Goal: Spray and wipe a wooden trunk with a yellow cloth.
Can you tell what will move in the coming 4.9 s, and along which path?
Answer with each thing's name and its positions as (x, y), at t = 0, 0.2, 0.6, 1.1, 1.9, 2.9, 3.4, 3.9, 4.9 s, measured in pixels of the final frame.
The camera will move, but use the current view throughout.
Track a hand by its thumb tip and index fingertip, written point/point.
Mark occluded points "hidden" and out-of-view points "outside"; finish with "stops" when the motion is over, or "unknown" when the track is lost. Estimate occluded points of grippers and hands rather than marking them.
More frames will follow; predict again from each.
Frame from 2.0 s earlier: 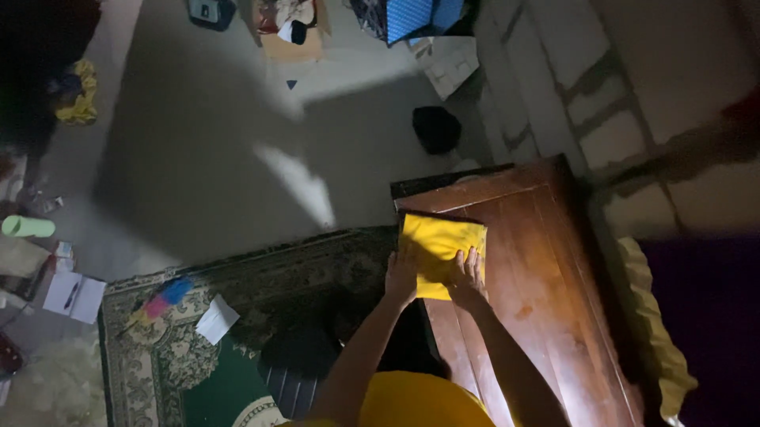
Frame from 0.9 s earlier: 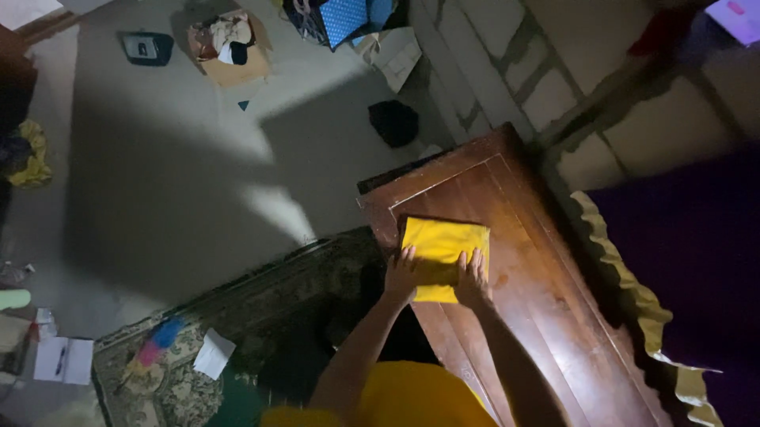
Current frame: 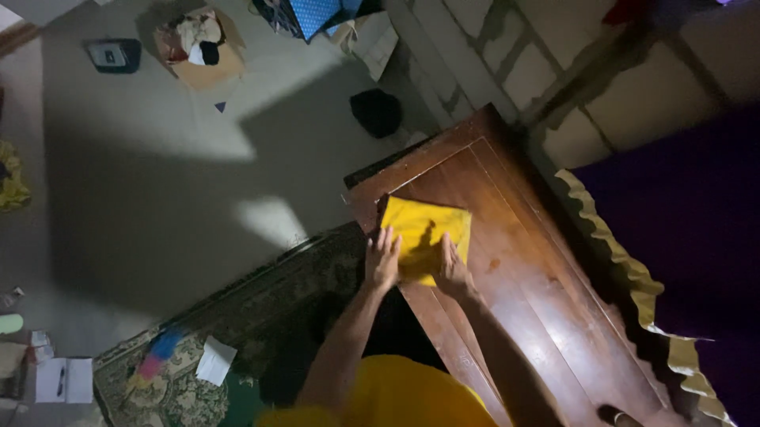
folded yellow cloth: (424, 241) (420, 233) (425, 255) (427, 275) (465, 301) (444, 271) (451, 258) (419, 263) (429, 284)
left hand: (395, 254)/(399, 235) (396, 252)/(395, 226) (409, 291)/(402, 258) (412, 304)/(403, 272) (440, 330)/(443, 294) (410, 291)/(422, 261) (414, 265)/(432, 242) (380, 267)/(405, 245) (384, 283)/(413, 268)
right hand: (431, 265)/(446, 241) (429, 261)/(435, 227) (438, 284)/(442, 256) (434, 312)/(443, 278) (467, 334)/(483, 309) (438, 303)/(463, 279) (437, 293)/(460, 277) (396, 293)/(430, 281) (405, 314)/(442, 306)

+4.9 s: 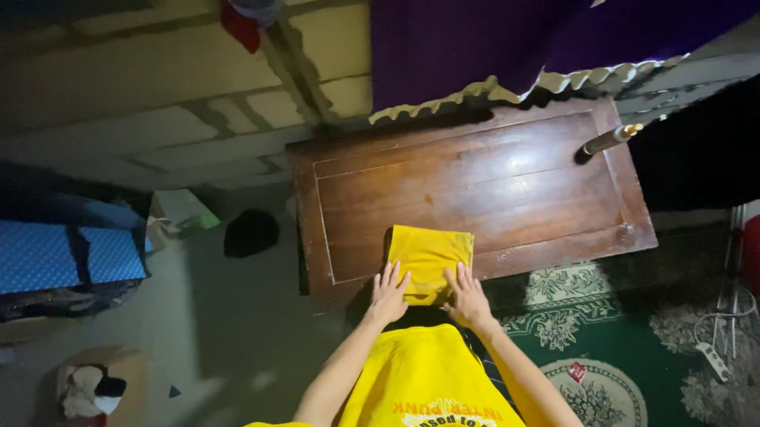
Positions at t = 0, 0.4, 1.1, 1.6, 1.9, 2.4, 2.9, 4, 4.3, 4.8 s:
folded yellow cloth: (429, 266) (423, 239) (407, 253) (455, 243) (498, 224) (437, 217) (391, 249) (365, 236) (373, 246) (390, 227)
left hand: (408, 305)/(408, 272) (398, 272)/(399, 241) (392, 292)/(384, 261) (442, 282)/(432, 250) (479, 261)/(478, 231) (435, 252)/(417, 225) (388, 289)/(370, 264) (362, 270)/(341, 249) (370, 290)/(352, 261) (374, 268)/(368, 236)
right hand: (444, 301)/(452, 265) (438, 268)/(439, 235) (437, 276)/(421, 247) (488, 266)/(474, 238) (528, 250)/(519, 221) (466, 234)/(452, 209) (422, 273)/(404, 240) (395, 252)/(378, 231) (404, 266)/(391, 240) (419, 245)/(409, 226)

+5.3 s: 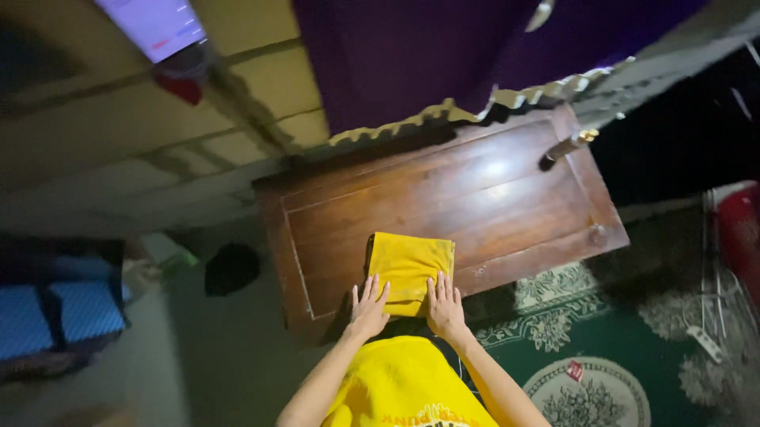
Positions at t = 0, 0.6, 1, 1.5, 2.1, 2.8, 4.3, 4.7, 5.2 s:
folded yellow cloth: (410, 274) (449, 255) (455, 266) (495, 242) (547, 234) (497, 232) (497, 243) (493, 216) (450, 249)
left hand: (389, 318)/(387, 283) (418, 293)/(423, 260) (429, 303)/(433, 269) (474, 283)/(474, 249) (526, 270)/(524, 239) (487, 278)/(477, 246) (484, 273)/(474, 247) (476, 243)/(468, 215) (442, 282)/(429, 256)
right hand: (433, 314)/(433, 279) (459, 287)/(468, 261) (465, 296)/(477, 268) (510, 269)/(516, 242) (554, 256)/(567, 233) (515, 259)/(518, 224) (519, 275)/(521, 236) (509, 242)/(512, 210) (481, 280)/(469, 246)

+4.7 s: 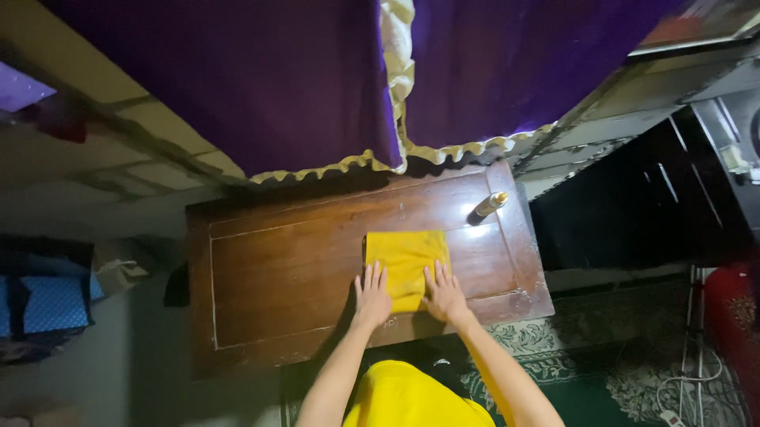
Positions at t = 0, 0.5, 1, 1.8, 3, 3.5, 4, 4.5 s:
folded yellow cloth: (407, 270) (361, 302) (276, 339) (325, 317) (325, 312) (310, 297) (310, 295) (303, 265)
left hand: (387, 298)/(382, 268) (347, 336)/(337, 308) (258, 371)/(250, 343) (290, 333)/(300, 308) (298, 295)/(296, 289) (275, 342)/(281, 334) (293, 295)/(287, 274) (295, 265)/(283, 242)
right hand: (421, 299)/(428, 265) (390, 336)/(382, 299) (310, 372)/(299, 338) (332, 365)/(340, 336) (348, 281)/(354, 281) (353, 328)/(351, 319) (326, 299)/(322, 269) (309, 257)/(317, 231)

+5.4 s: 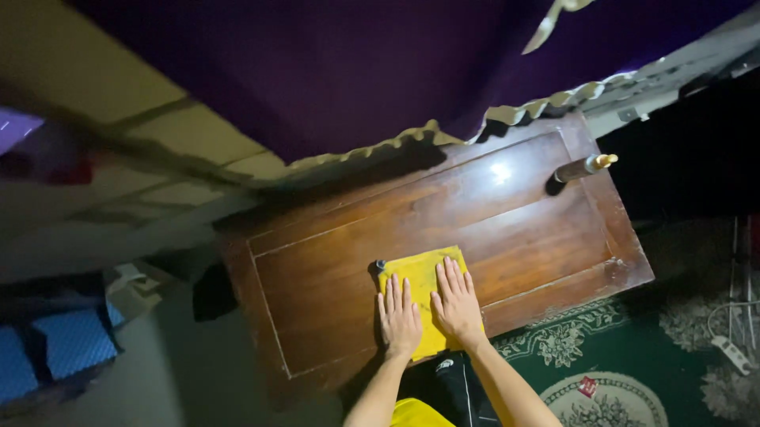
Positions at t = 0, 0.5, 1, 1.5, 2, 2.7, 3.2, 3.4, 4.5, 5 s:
folded yellow cloth: (425, 301) (450, 238) (452, 187) (459, 211) (506, 279) (570, 262) (529, 283) (483, 290) (397, 294) (375, 309)
left hand: (417, 305)/(405, 279) (436, 237)/(431, 210) (437, 186)/(431, 160) (444, 210)/(442, 182) (489, 276)/(492, 247) (554, 259)/(565, 231) (512, 281)/(518, 252) (465, 289)/(467, 260) (383, 298)/(370, 273) (362, 313)/(347, 288)
right hand: (434, 294)/(442, 264) (457, 228)/(470, 202) (460, 176)/(471, 151) (469, 202)/(483, 177) (517, 271)/(538, 249) (581, 259)/(611, 241) (539, 278)/(564, 258) (493, 281)/(514, 258) (402, 282)/(409, 252) (380, 296)/(385, 266)

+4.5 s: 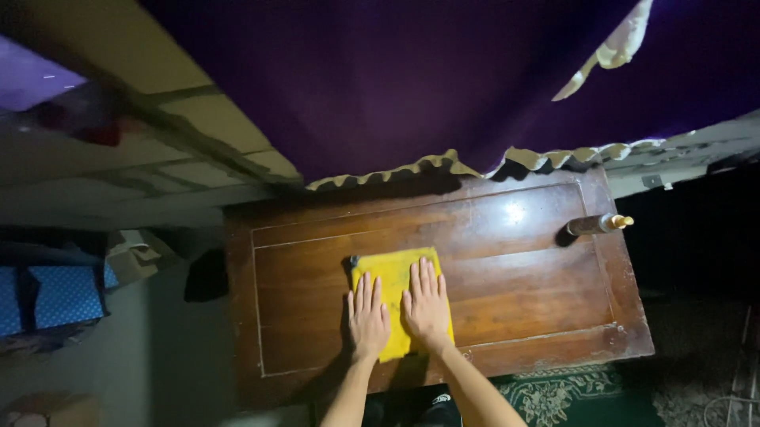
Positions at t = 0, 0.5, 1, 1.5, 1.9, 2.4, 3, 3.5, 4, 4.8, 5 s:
folded yellow cloth: (399, 302) (375, 313) (341, 342) (305, 321) (292, 348) (273, 333) (286, 351) (383, 350) (451, 322) (456, 347) (455, 358)
left hand: (384, 304)/(376, 277) (361, 315)/(351, 288) (328, 346)/(313, 322) (292, 326)/(275, 305) (279, 360)/(260, 341) (257, 342)/(236, 328) (271, 364)/(247, 353) (369, 356)/(351, 333) (435, 322)/(431, 293) (442, 345)/(438, 315) (440, 354)/(437, 323)
right hand: (406, 291)/(417, 263) (382, 301)/(392, 272) (347, 328)/(352, 297) (308, 311)/(314, 278) (294, 338)/(293, 306) (275, 319)/(269, 289) (289, 339)/(281, 308) (386, 342)/(391, 309) (459, 313)/(478, 285) (465, 336)/(485, 310) (463, 346)/(484, 320)

